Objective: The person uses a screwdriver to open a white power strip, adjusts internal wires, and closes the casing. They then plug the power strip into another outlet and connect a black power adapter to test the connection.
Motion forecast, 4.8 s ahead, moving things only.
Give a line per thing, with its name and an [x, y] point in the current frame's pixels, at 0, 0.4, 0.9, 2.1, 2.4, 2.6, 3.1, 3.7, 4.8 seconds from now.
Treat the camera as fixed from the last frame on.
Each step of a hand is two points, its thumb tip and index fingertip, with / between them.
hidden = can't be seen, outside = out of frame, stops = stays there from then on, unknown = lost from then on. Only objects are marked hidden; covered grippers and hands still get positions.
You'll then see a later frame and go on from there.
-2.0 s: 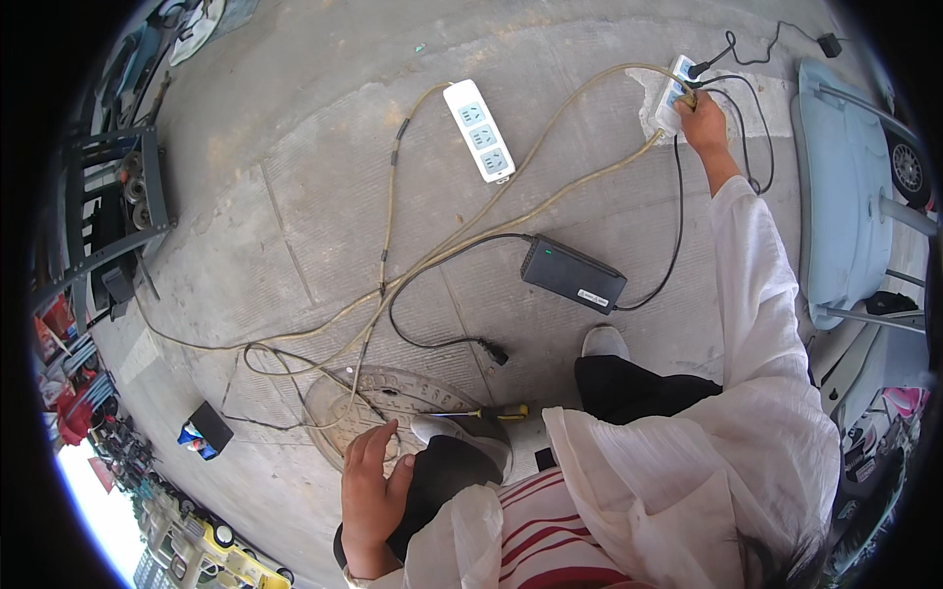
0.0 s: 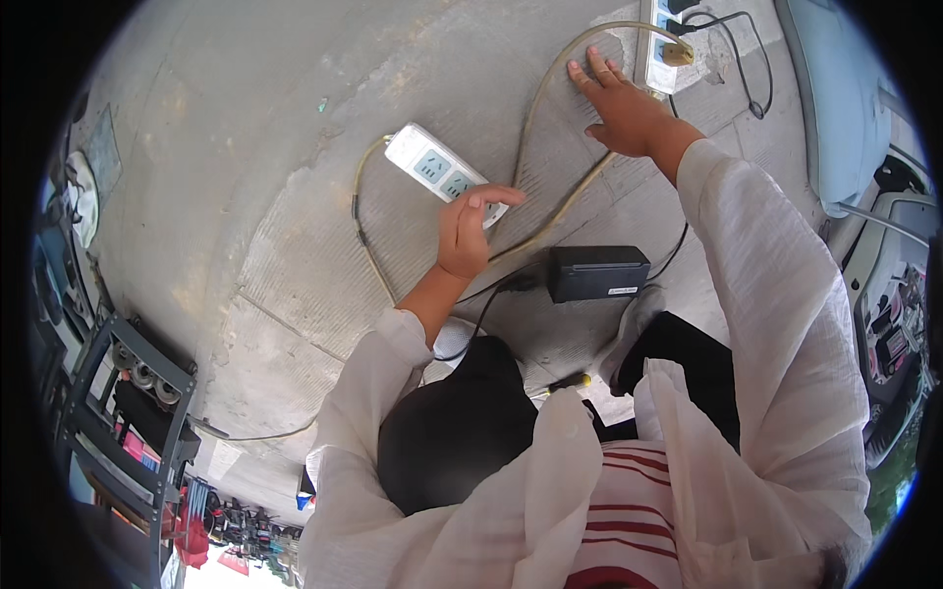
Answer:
black power adapter plug with cord: [676, 28] [676, 28] [676, 28] [676, 28] [676, 28] [664, 26] [651, 31] [822, 69] [524, 213]
left hand: [484, 199]/[522, 203] [490, 207]/[520, 211] [413, 218]/[428, 218] [576, 297]/[588, 245] [639, 152]/[656, 103] [631, 130]/[646, 76] [616, 132]/[637, 72] [624, 129]/[655, 77] [427, 293]/[420, 268]
right hand: [601, 124]/[574, 62] [600, 129]/[573, 66] [591, 132]/[580, 102] [784, 161]/[800, 157] [676, 48]/[672, 31] [654, 21]/[653, 24] [642, 29]/[635, 29] [825, 79]/[815, 63] [534, 215]/[526, 201]

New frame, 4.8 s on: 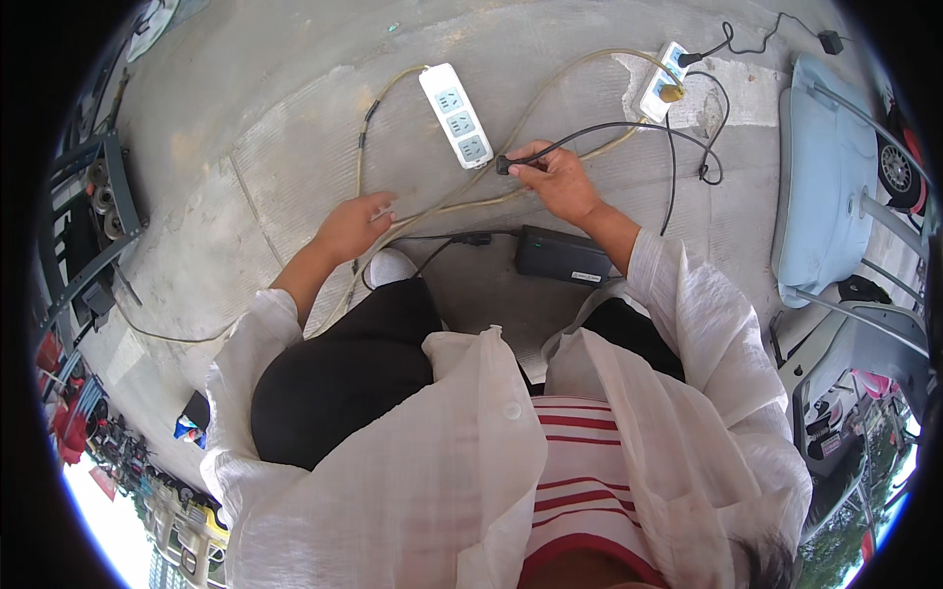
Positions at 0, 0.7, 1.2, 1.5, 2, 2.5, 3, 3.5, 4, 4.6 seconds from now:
black power adapter plug with cord: [504, 165] [509, 130] [502, 144] [500, 146] [492, 149] [472, 149] stops
left hand: [391, 218]/[393, 198] [387, 260]/[398, 245] [377, 267]/[386, 247] [377, 265]/[385, 246] [375, 264]/[382, 247] [372, 262]/[380, 248] [373, 256]/[378, 241] [367, 254]/[371, 236] stops
right hand: [511, 174]/[509, 163] [517, 138]/[517, 129] [510, 149]/[509, 140] [508, 151]/[506, 143] [501, 154]/[498, 145] [479, 154]/[477, 145] [474, 161]/[477, 150] stops

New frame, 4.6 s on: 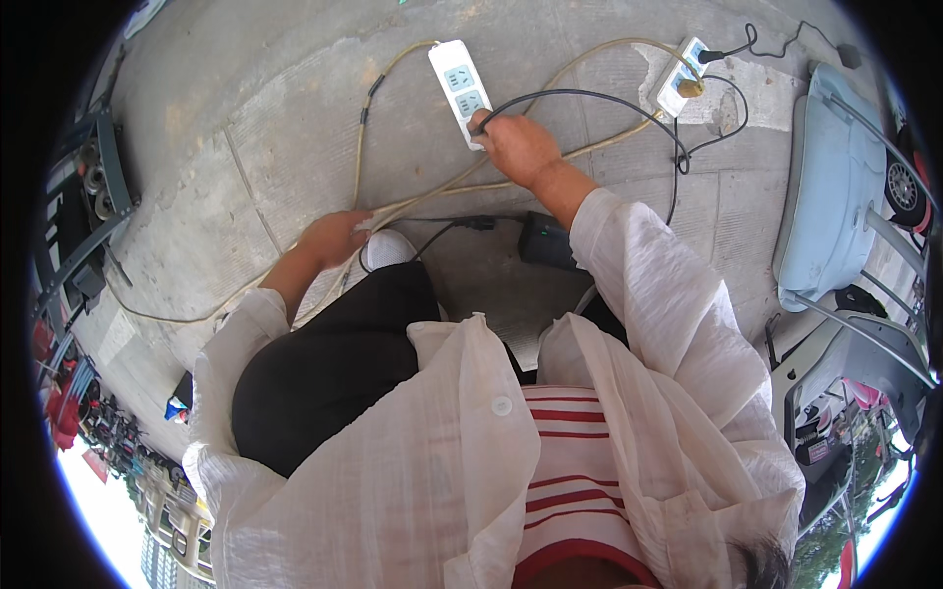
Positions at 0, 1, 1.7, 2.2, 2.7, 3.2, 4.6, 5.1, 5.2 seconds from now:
left hand: [363, 234]/[368, 215] [364, 233]/[368, 214] [363, 233]/[367, 215] [364, 236]/[366, 219] [362, 232]/[368, 215] [362, 232]/[367, 215] [361, 229]/[366, 214] [409, 191]/[443, 172] [424, 172]/[464, 159]

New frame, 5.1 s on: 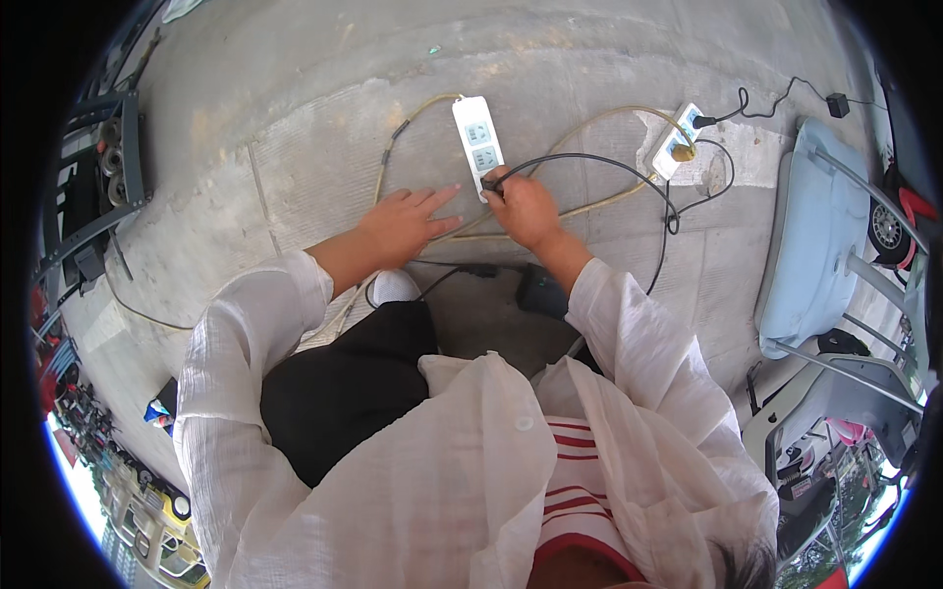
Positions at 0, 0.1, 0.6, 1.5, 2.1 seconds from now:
black power adapter plug with cord: [491, 184] [490, 184] [492, 181] [627, 270] [686, 317]
left hand: [421, 234]/[454, 220] [436, 217]/[473, 209] [445, 199]/[476, 205] [411, 161]/[399, 118] [386, 173]/[376, 162]
right hand: [487, 195]/[494, 185] [487, 195]/[493, 186] [483, 190]/[488, 184] [633, 333]/[642, 338] [590, 314]/[596, 267]

